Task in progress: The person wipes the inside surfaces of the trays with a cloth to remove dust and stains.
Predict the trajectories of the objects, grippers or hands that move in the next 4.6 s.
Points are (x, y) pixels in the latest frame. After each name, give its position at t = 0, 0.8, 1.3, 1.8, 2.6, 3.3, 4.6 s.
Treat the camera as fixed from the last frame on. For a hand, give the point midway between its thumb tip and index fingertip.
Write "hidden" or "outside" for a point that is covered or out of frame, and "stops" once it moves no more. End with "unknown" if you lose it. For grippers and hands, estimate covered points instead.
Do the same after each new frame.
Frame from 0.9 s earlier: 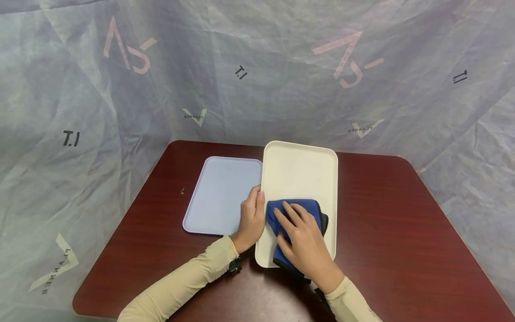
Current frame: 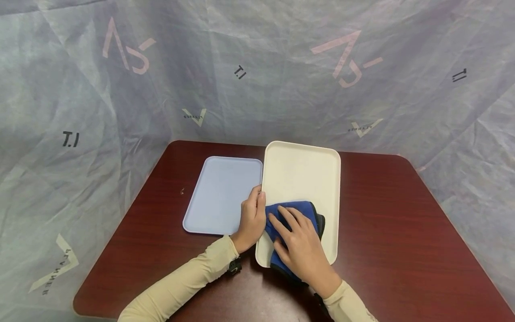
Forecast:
blue and gray cloth: (295, 237) (331, 243) (336, 245) (334, 246) (296, 237) (296, 240) (336, 252)
right hand: (273, 228) (316, 226) (323, 227) (319, 231) (277, 227) (275, 232) (324, 234)

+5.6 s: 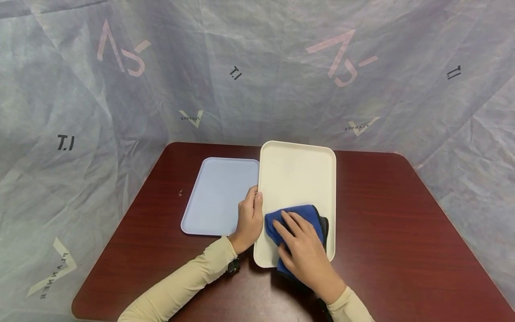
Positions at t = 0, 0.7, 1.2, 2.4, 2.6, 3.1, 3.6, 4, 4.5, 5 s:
blue and gray cloth: (297, 241) (292, 245) (312, 249) (335, 254) (332, 253) (301, 249) (290, 247) (290, 251) (307, 251) (331, 252)
right hand: (278, 233) (271, 241) (294, 236) (319, 236) (315, 236) (282, 236) (269, 236) (268, 244) (288, 240) (314, 235)

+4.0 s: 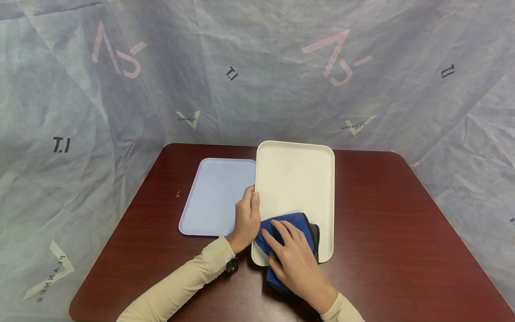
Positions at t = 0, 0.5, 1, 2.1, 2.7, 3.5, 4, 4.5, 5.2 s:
blue and gray cloth: (288, 250) (304, 249) (329, 250) (335, 252) (302, 248) (288, 249) (301, 250) (327, 253) (332, 258)
right hand: (266, 243) (286, 239) (312, 234) (316, 237) (282, 237) (267, 244) (281, 239) (311, 235) (316, 240)

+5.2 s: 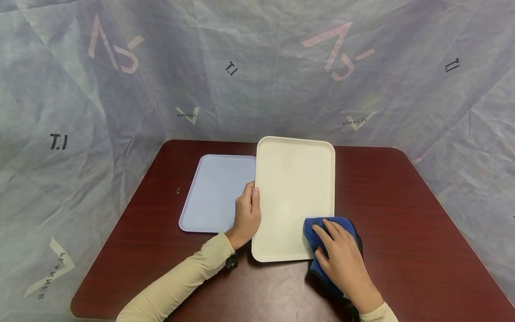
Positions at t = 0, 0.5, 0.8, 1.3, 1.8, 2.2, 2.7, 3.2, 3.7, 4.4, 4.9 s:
blue and gray cloth: (332, 255) (324, 253) (309, 249) (287, 244) (287, 249) (291, 250) (310, 252) (328, 251) (330, 251) (331, 256) (306, 253)
right hand: (317, 237) (305, 236) (289, 236) (267, 236) (266, 244) (271, 243) (291, 238) (313, 231) (316, 232) (312, 238) (286, 240)

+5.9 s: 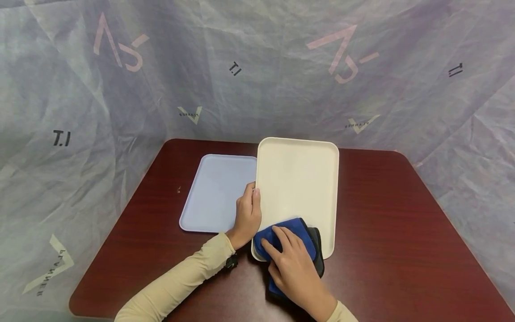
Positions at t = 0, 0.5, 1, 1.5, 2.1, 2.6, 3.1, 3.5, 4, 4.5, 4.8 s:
blue and gray cloth: (289, 257) (304, 259) (333, 260) (336, 263) (322, 264) (294, 263) (287, 267) (292, 270) (319, 276) (337, 278) (357, 268)
right hand: (267, 251) (284, 248) (317, 241) (317, 248) (301, 248) (272, 252) (262, 258) (268, 260) (298, 258) (321, 258) (355, 246)

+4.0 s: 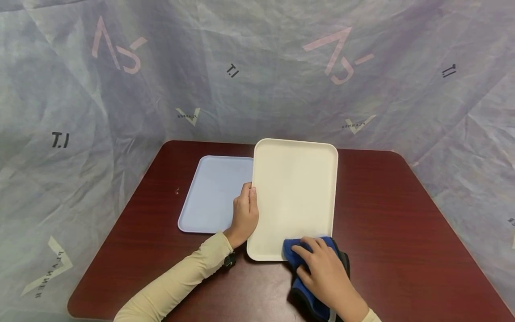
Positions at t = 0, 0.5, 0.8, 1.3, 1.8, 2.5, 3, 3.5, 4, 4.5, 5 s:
cream plastic tray: (292, 199) (291, 199) (290, 204) (288, 214) (294, 213) (299, 208) (299, 202) stops
blue and gray cloth: (316, 275) (334, 277) (354, 267) (363, 263) (373, 263) (385, 261) stops
left hand: (258, 187) (257, 187) (257, 187) (258, 191) (265, 189) (265, 185) (264, 185) (225, 167) (193, 178) (191, 177) (181, 166)
right hand: (296, 257) (318, 257) (351, 245) (345, 260) (353, 266) (373, 261) (367, 261) (361, 264) (363, 263) (363, 263) (368, 259)

